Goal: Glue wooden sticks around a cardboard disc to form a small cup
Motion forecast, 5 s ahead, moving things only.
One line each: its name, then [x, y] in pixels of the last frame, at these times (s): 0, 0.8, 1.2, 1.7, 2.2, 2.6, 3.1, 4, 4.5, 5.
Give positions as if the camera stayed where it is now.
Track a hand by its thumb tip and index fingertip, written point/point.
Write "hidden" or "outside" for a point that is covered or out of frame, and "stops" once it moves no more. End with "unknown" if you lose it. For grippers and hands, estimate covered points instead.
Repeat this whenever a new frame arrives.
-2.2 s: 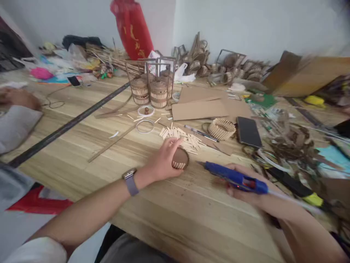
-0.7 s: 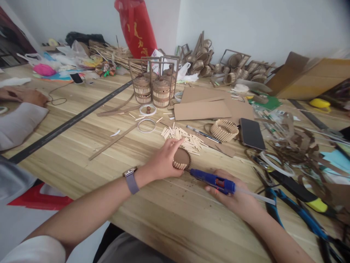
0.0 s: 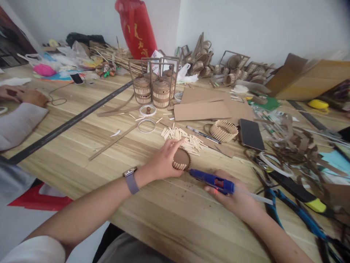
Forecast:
blue hot glue gun: [213, 181] [220, 175] [220, 191] [208, 194] stops
short wooden stick: hidden hidden hidden hidden [193, 146] [190, 166] [186, 168] stops
right hand: [205, 184]/[215, 189] [209, 178]/[215, 183] [220, 182]/[224, 196] [199, 148]/[198, 150] [195, 147]/[193, 149] [195, 166]/[191, 169] [190, 168]/[188, 173] stops

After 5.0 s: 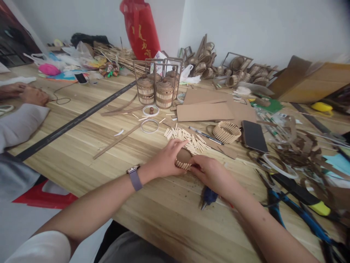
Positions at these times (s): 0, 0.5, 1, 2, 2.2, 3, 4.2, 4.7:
blue hot glue gun: [211, 194] [211, 194] [220, 188] [235, 180] [225, 181] [219, 184] [216, 183] [215, 183]
right hand: [192, 167]/[191, 172] [212, 169]/[214, 175] [231, 196]/[230, 193] [221, 187]/[221, 188] [214, 187]/[213, 186] [209, 189]/[217, 192] stops

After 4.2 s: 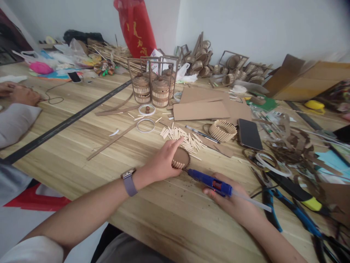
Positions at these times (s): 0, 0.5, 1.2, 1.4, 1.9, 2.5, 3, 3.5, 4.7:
blue hot glue gun: [212, 182] [211, 182] [211, 182] [210, 182] [219, 185] [211, 191] stops
short wooden stick: hidden hidden hidden hidden hidden [197, 158] [196, 159] [188, 164] [184, 166]
right hand: [204, 187]/[212, 190] [203, 186]/[212, 191] [203, 186]/[211, 190] [203, 186]/[211, 189] [218, 192]/[219, 200] [210, 161]/[208, 163] [203, 163]/[197, 158] [190, 165]/[189, 170] [182, 167]/[182, 172]

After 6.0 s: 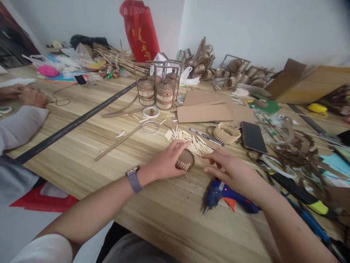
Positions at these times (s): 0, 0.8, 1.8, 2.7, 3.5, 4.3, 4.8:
blue hot glue gun: [221, 192] [222, 189] [221, 179] [218, 181] [218, 181] [223, 188] [218, 188]
right hand: [205, 167]/[201, 160] [233, 195]/[229, 195] [211, 184]/[216, 188] [209, 184]/[215, 189] [209, 184]/[216, 190] [222, 191]/[228, 204] [210, 160]/[208, 161]

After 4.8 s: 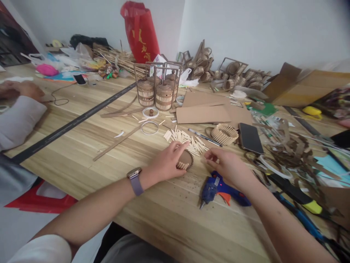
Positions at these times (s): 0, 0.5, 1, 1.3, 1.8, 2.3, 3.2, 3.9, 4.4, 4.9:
blue hot glue gun: [217, 187] [217, 187] [217, 187] [217, 187] [217, 187] [217, 187] [217, 187] [218, 186] [224, 177] [224, 174]
short wooden stick: hidden [199, 160] [196, 158] [195, 165] [189, 168] [188, 168] [189, 168] hidden hidden hidden
right hand: [208, 160]/[207, 161] [206, 165]/[201, 161] [202, 164]/[197, 161] [197, 163]/[195, 167] [190, 167]/[194, 171] [191, 167]/[193, 171] [191, 167]/[191, 169] [228, 195]/[228, 192] [230, 186]/[228, 181] [215, 182]/[214, 183]

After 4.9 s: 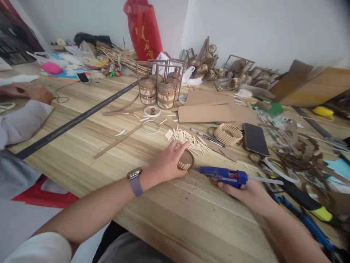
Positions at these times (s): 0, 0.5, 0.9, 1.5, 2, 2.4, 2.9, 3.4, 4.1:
blue hot glue gun: [226, 176] [221, 178] [219, 178] [219, 178] [219, 178] [219, 178] [218, 178] [224, 183] [216, 183]
right hand: [217, 183]/[216, 185] [213, 182]/[212, 184] [212, 182]/[210, 182] [212, 182]/[211, 183] [211, 182]/[212, 184] [212, 183]/[210, 183] [211, 182]/[211, 183] [217, 190]/[219, 194] [212, 150]/[209, 151]

